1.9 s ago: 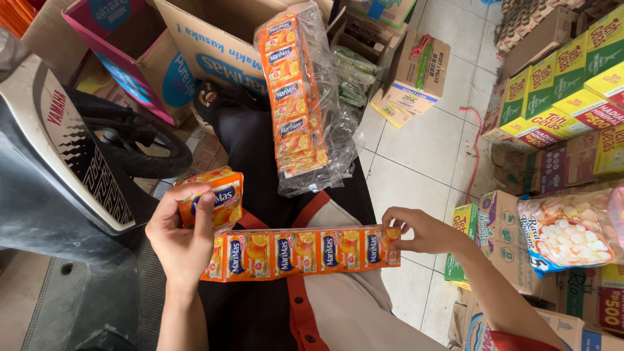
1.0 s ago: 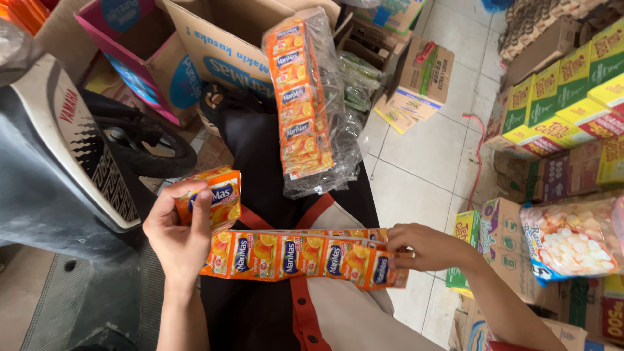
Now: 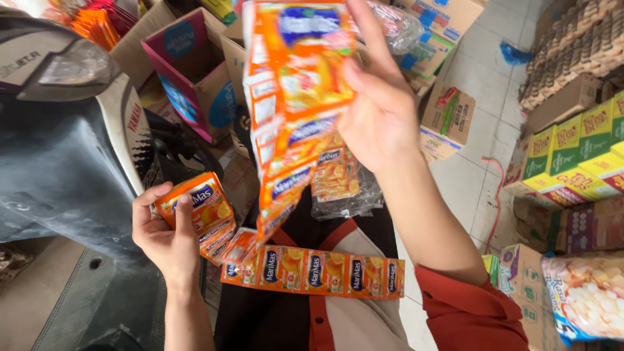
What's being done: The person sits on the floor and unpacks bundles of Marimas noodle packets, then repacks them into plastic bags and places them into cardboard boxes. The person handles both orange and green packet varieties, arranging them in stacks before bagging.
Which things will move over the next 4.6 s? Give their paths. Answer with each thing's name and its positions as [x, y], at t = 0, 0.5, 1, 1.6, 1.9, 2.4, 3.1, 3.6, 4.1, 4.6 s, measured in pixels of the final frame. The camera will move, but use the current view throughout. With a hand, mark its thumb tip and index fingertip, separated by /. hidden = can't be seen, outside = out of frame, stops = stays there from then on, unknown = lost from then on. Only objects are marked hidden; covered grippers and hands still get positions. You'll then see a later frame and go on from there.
bunch of orange Marimas sachet strips: [202, 210] [160, 235] [139, 226] [160, 222] [200, 218] [214, 216] [221, 214] [233, 217] [224, 218] [217, 216]
orange Marimas sachet strip: [293, 146] [166, 186] hidden hidden hidden hidden hidden hidden hidden hidden
orange Marimas sachet strip: [312, 271] [312, 271] [312, 271] [312, 271] [312, 271] [306, 276] [303, 276] [308, 276] [312, 279] [303, 242]
left hand: [185, 196]/[169, 188] [135, 216]/[104, 208] [78, 224]/[37, 232] [125, 214]/[87, 210] [176, 210]/[147, 198] [195, 211]/[163, 191] [201, 209]/[167, 187] [214, 213]/[186, 189] [203, 210]/[176, 189] [196, 209]/[169, 188]
right hand: [350, 71]/[346, 4] [164, 161]/[147, 92] [208, 198]/[196, 168] [290, 244]/[287, 239] [349, 265]/[348, 252] [395, 294]/[391, 267] [386, 296]/[391, 267] [395, 296]/[402, 280] [403, 293]/[411, 288] [350, 216]/[345, 212]

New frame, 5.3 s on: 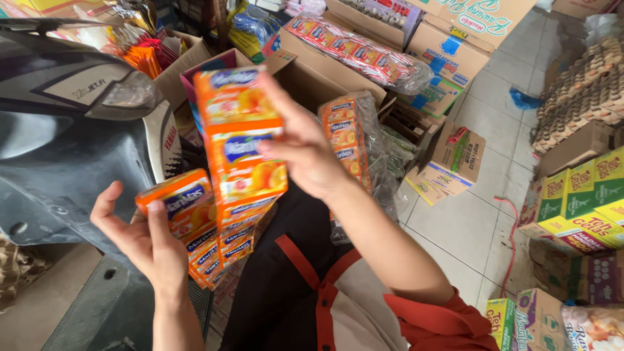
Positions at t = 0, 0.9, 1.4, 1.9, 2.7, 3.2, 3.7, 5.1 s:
bunch of orange Marimas sachet strips: [185, 214] [201, 176] [243, 133] [307, 147] [386, 227] [411, 233] [354, 208] [356, 166]
clear plastic bag of orange Marimas sachets: [353, 156] [353, 156] [353, 156] [353, 156] [309, 139] [327, 136] [327, 97] [361, 58]
left hand: [157, 200]/[121, 190] [185, 138]/[130, 78] [261, 107]/outside [300, 46]/outside [328, 162]/[315, 143] [321, 169]/[319, 166] [324, 147]/[324, 140] [342, 131]/[346, 120]
right hand: [262, 152]/[259, 76] [246, 145]/[230, 120] [269, 180]/[252, 129] [322, 189]/[310, 155] [422, 241]/[399, 227] [427, 257]/[402, 241] [371, 200]/[359, 183] [348, 135]/[356, 103]

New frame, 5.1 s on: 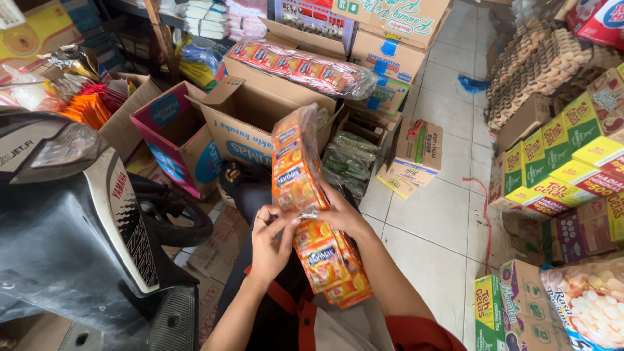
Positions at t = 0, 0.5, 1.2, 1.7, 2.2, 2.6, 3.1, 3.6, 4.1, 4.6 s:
bunch of orange Marimas sachet strips: [322, 244] [302, 221] [331, 188] [342, 166] [339, 141] [331, 111] [310, 139] [321, 141] [325, 107] outside
clear plastic bag of orange Marimas sachets: [296, 166] [285, 141] [300, 118] [308, 106] [306, 78] [302, 54] [291, 39] outside outside outside
left hand: [297, 223]/[299, 212] [298, 211]/[303, 199] [281, 194]/[277, 184] [309, 170]/[305, 163] [303, 165]/[302, 162] [303, 152]/[303, 137] [269, 84]/[265, 57] [300, 62]/[308, 28] [314, 42]/outside [262, 7]/outside
right hand: [307, 214]/[310, 174] [284, 179]/[282, 159] [334, 152]/[323, 140] [349, 125]/[335, 117] [339, 100]/[327, 89] [315, 67]/[311, 35] [296, 85]/[310, 73] [272, 58]/[307, 14] outside [326, 32]/outside

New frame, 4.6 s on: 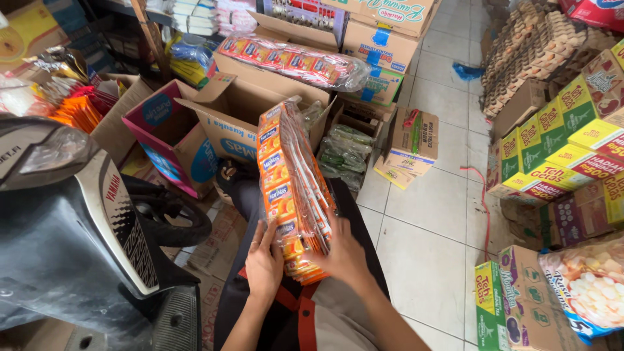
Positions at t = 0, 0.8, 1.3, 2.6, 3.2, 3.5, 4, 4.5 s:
clear plastic bag of orange Marimas sachets: [293, 185] [225, 154] [185, 147] [240, 149] [225, 79] [233, 66] [240, 46] [208, 14]
left hand: [273, 240]/[272, 221] [196, 259]/[206, 227] [147, 209]/[159, 216] [244, 174]/[220, 165] [219, 57]/[196, 60] [238, 40]/[217, 49] [245, 67]/[229, 31] [206, 30]/outside
right hand: [303, 256]/[331, 209] [225, 186]/[239, 169] [256, 157]/[262, 145] [249, 194]/[254, 156] [239, 56]/[229, 61] [246, 40]/[240, 53] [256, 28]/[237, 38] outside/[212, 12]

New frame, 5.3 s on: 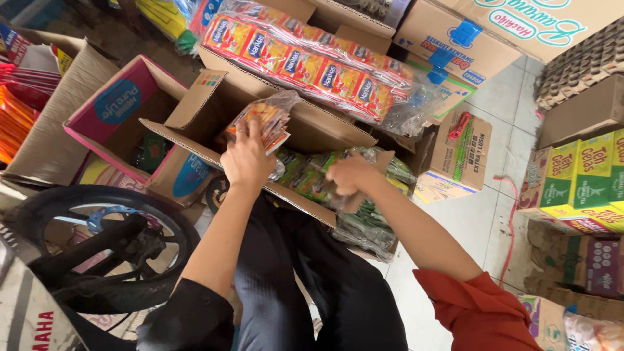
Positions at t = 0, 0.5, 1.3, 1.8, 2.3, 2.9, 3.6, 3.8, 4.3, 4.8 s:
clear plastic bag of orange Marimas sachets: [261, 122] [253, 130] [331, 255] stops
clear plastic bag of green Marimas sachets: [317, 175] [326, 154] [335, 109] [387, 158] [365, 218] [363, 239] [344, 315] [351, 338] [349, 341] [327, 331]
left hand: [269, 158]/[252, 117] [308, 178]/[290, 134] [357, 191]/[348, 166] outside/[437, 265] outside outside outside outside outside [339, 285]/[324, 244]
right hand: [341, 191]/[331, 182] [304, 136]/[312, 124] [451, 192]/[499, 133] outside/[500, 289] outside/[471, 333] outside/[429, 349] outside/[459, 339] outside outside/[530, 319] outside/[362, 327]

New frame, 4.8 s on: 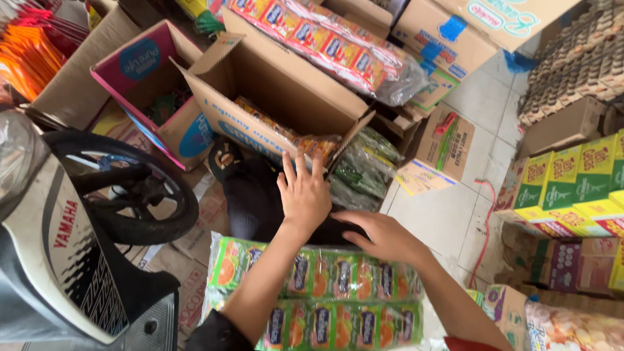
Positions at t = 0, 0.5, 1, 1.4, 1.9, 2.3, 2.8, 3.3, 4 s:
clear plastic bag of orange Marimas sachets: [288, 132] [288, 132] [273, 118] [274, 115] [279, 106] [277, 92] [248, 85] [249, 86] [263, 89]
open brown Marimas cardboard box: [273, 102] [269, 84] [269, 85] [273, 91] [270, 98] stops
left hand: [323, 186]/[316, 151] [305, 165]/[298, 142] [301, 169]/[295, 150] [304, 136]/[295, 120] [299, 115]/[285, 94] [255, 82]/[247, 76] [216, 68]/[202, 66] [218, 68]/[201, 67] [234, 74]/[221, 70]
right hand: [346, 235]/[337, 215] [314, 123]/[308, 108] [303, 125]/[319, 114] [308, 135]/[320, 137] [315, 94]/[306, 98] [324, 119]/[325, 124] [295, 120]/[296, 122] [290, 127]/[290, 127] [303, 125]/[303, 122]

